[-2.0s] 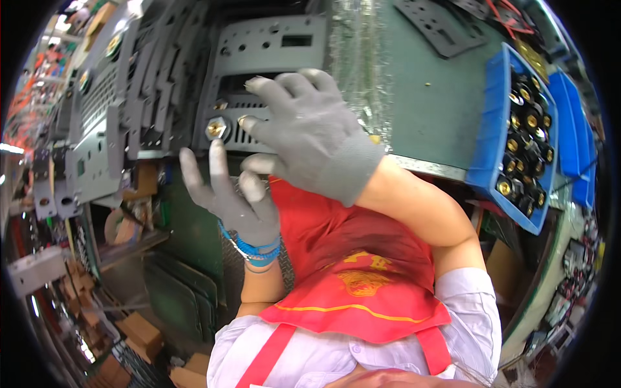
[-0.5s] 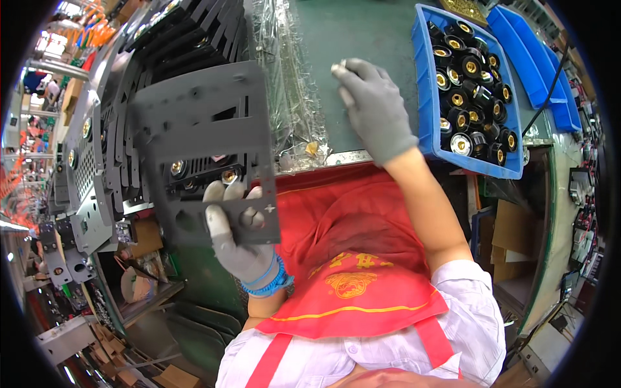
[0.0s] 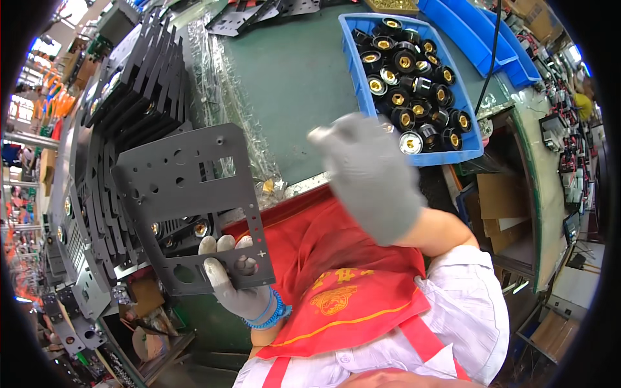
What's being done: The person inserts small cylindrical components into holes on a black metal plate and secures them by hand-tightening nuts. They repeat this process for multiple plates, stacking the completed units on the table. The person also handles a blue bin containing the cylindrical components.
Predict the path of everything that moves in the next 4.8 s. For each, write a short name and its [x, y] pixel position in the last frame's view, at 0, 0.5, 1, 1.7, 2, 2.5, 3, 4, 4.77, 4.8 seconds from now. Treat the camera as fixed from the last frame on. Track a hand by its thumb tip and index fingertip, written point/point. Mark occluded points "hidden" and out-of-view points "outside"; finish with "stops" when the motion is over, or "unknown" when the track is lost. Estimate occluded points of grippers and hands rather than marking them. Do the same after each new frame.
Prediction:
black metal panel with cutouts: [194, 204] [289, 176] [290, 169] [288, 165] [288, 165] [288, 165] [288, 165] [298, 178] [295, 171] [294, 170]
black cylindrical socket with brass core: hidden [422, 80] [406, 97] [294, 214] [283, 232] [280, 246] [275, 235] [286, 223] [276, 210] [275, 210]
silver hex nut with black collar: hidden hidden [404, 93] [304, 206] [290, 226] [284, 250] [276, 233] [311, 197] [284, 203] [278, 206]
left hand: [206, 267]/[206, 234] [264, 212]/[284, 194] [269, 222]/[303, 230] [306, 235]/[287, 218] [293, 249]/[292, 228] [264, 257]/[280, 239] [256, 247]/[282, 221] [270, 242]/[289, 213] [262, 240]/[280, 205] [264, 237]/[280, 204]
right hand: [337, 141]/[329, 132] [426, 100]/[425, 71] [418, 117]/[397, 83] [308, 228]/[289, 195] [303, 238]/[282, 219] [304, 215]/[286, 213] [289, 251]/[274, 231] [322, 209]/[315, 196] [300, 214]/[287, 202] [295, 218]/[281, 206]

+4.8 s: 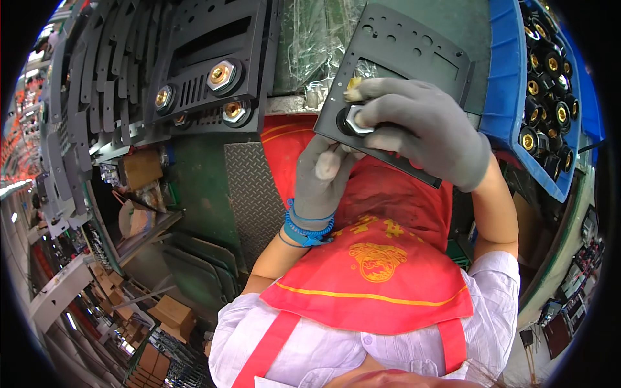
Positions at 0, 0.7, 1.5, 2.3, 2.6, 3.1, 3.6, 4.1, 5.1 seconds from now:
black metal panel with cutouts: [396, 83] [397, 82] [402, 86] [405, 83] [403, 84] [408, 89] [406, 59] stops
black cylindrical socket with brass core: [347, 120] [344, 115] [351, 111] [353, 110] [354, 110] [357, 107] [358, 57] stops
silver hex nut with black collar: [360, 119] [344, 115] [351, 111] [350, 111] [354, 110] [357, 107] [358, 57] stops
black cylindrical socket with brass core: hidden hidden hidden hidden hidden hidden [535, 108] [407, 149] [345, 168]
left hand: [326, 153]/[351, 114] [336, 136]/[353, 106] [336, 126]/[359, 107] [331, 128]/[352, 110] [331, 125]/[354, 112] [340, 127]/[349, 130] [314, 132]/[322, 112] [389, 176]/[398, 144] [310, 194]/[338, 156]
right hand: [376, 144]/[368, 122] [365, 133]/[356, 112] [373, 138]/[363, 115] [361, 133]/[342, 104] [380, 106]/[350, 82] [524, 109]/[524, 69] [540, 115]/[541, 85] [418, 181]/[425, 112] [416, 113]/[406, 83]

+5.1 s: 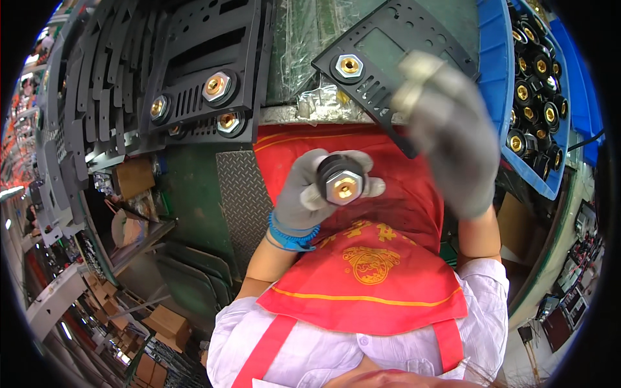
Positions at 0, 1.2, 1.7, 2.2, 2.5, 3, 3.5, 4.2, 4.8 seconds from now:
black metal panel with cutouts: [396, 66] [396, 66] [396, 66] [396, 66] [396, 66] [396, 66] [396, 66] [391, 84] [392, 78]
black cylindrical socket with brass core: [349, 66] [349, 66] [349, 66] [349, 66] [349, 66] [349, 66] [349, 66] [342, 80] [342, 72]
silver hex nut with black collar: [349, 66] [349, 66] [349, 66] [349, 66] [349, 66] [349, 66] [349, 66] [342, 80] [342, 72]
black cylindrical socket with brass core: [339, 176] hidden [332, 153] [342, 156] [353, 146] [336, 154] [358, 145] [392, 141] [390, 133]
silver hex nut with black collar: [343, 187] hidden hidden [359, 160] [366, 150] [348, 159] [402, 116] [404, 89] [391, 134]
left hand: [304, 201]/[332, 164] [368, 175]/[367, 168] [332, 180]/[342, 155] [339, 182]/[344, 150] [353, 164]/[364, 152] [324, 160]/[339, 146] [337, 151]/[360, 143] [379, 159]/[393, 126] [371, 143]/[389, 120]
right hand: [407, 120]/[398, 92] [357, 213]/[336, 207] [349, 185]/[344, 154] [351, 194]/[356, 131] [363, 221]/[337, 216] [351, 193]/[357, 165] [396, 141]/[403, 125] [404, 110]/[413, 91] [404, 156]/[401, 134]

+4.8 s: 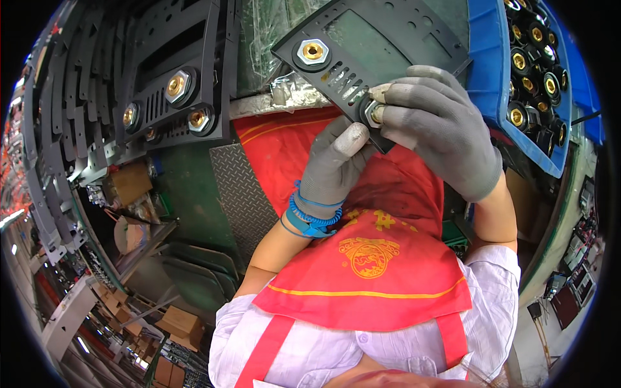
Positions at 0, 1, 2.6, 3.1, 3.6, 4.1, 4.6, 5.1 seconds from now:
black metal panel with cutouts: [371, 53] [368, 52] [331, 47] [163, 85] [146, 60] stops
black cylindrical socket with brass core: [312, 52] [310, 48] [250, 54] [100, 149] [100, 117] stops
silver hex nut with black collar: [312, 52] [310, 48] [250, 54] [100, 149] [100, 117] stops
black cylindrical socket with brass core: [375, 113] [376, 110] [348, 132] [184, 172] [133, 114] [131, 109] stops
silver hex nut with black collar: [375, 113] [375, 109] [348, 132] [184, 172] [133, 114] [131, 109] stops
black metal panel with cutouts: hidden hidden hidden hidden hidden outside outside [384, 43]
left hand: [353, 126]/[374, 99] [348, 127]/[375, 103] [330, 148]/[333, 123] [204, 180]/[206, 136] [129, 143]/[172, 132] [181, 186]/[215, 173] [280, 157]/[307, 156] [340, 82]/[374, 82]
right hand: [391, 137]/[385, 113] [380, 126]/[390, 95] [376, 158]/[371, 100] [287, 194]/[253, 107] [472, 17]/outside unknown

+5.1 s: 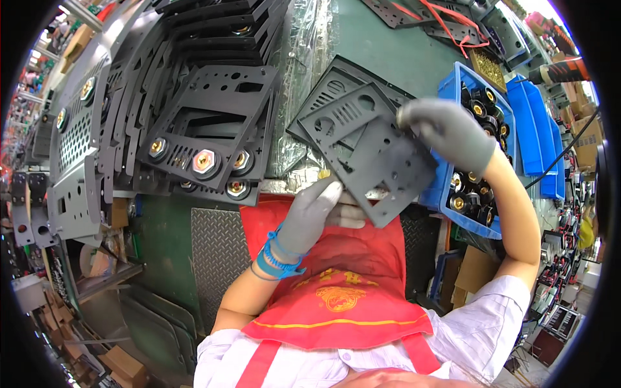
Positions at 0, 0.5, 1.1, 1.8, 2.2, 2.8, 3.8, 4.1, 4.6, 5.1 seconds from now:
black metal panel with cutouts: [369, 153] [350, 109] [345, 162] [348, 159] [344, 155] stops
black cylindrical socket with brass core: hidden hidden hidden [466, 121] [478, 167] [335, 230] [302, 239] [306, 245] [308, 245] [309, 258]
silver hex nut with black collar: hidden hidden hidden hidden hidden [347, 230] [310, 244] [311, 246] [317, 244] [318, 257]
left hand: [337, 182]/[358, 182] [333, 180]/[343, 167] [351, 204]/[369, 191] [296, 208]/[320, 222] [302, 244]/[303, 228] [329, 251]/[333, 230] [285, 252]/[295, 231] [291, 245]/[324, 230] [295, 250]/[317, 228] [292, 252]/[335, 240]
right hand: [421, 136]/[403, 117] [366, 75]/[351, 63] [300, 138]/[290, 131] [469, 128]/[469, 112] [466, 171]/[479, 144] [347, 248]/[349, 225] [339, 231]/[343, 215] [319, 264]/[318, 249] [331, 264]/[325, 252] [331, 269]/[328, 255]

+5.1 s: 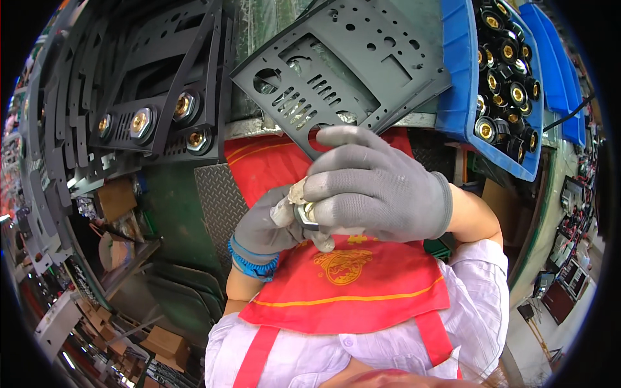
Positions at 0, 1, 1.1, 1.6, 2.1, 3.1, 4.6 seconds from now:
black metal panel with cutouts: [332, 74] [318, 101] [318, 94] [323, 82] [317, 87] [313, 89] [313, 103]
black cylindrical socket with brass core: [299, 213] [315, 168] [314, 162] [309, 152] [312, 148] hidden [298, 164]
silver hex nut with black collar: [308, 214] [324, 115] [324, 110] [308, 152] [312, 148] hidden [298, 164]
left hand: [273, 210]/[332, 185] [283, 177]/[318, 147] [289, 176]/[317, 145] [289, 170]/[315, 139] [295, 169]/[319, 141] [299, 171]/[309, 145] [276, 184]/[287, 141]
right hand: [328, 227]/[319, 211] [333, 138]/[337, 119] [331, 134]/[336, 114] [333, 175]/[320, 149] [337, 171]/[319, 151] [331, 170]/[296, 153] [346, 130]/[304, 91]

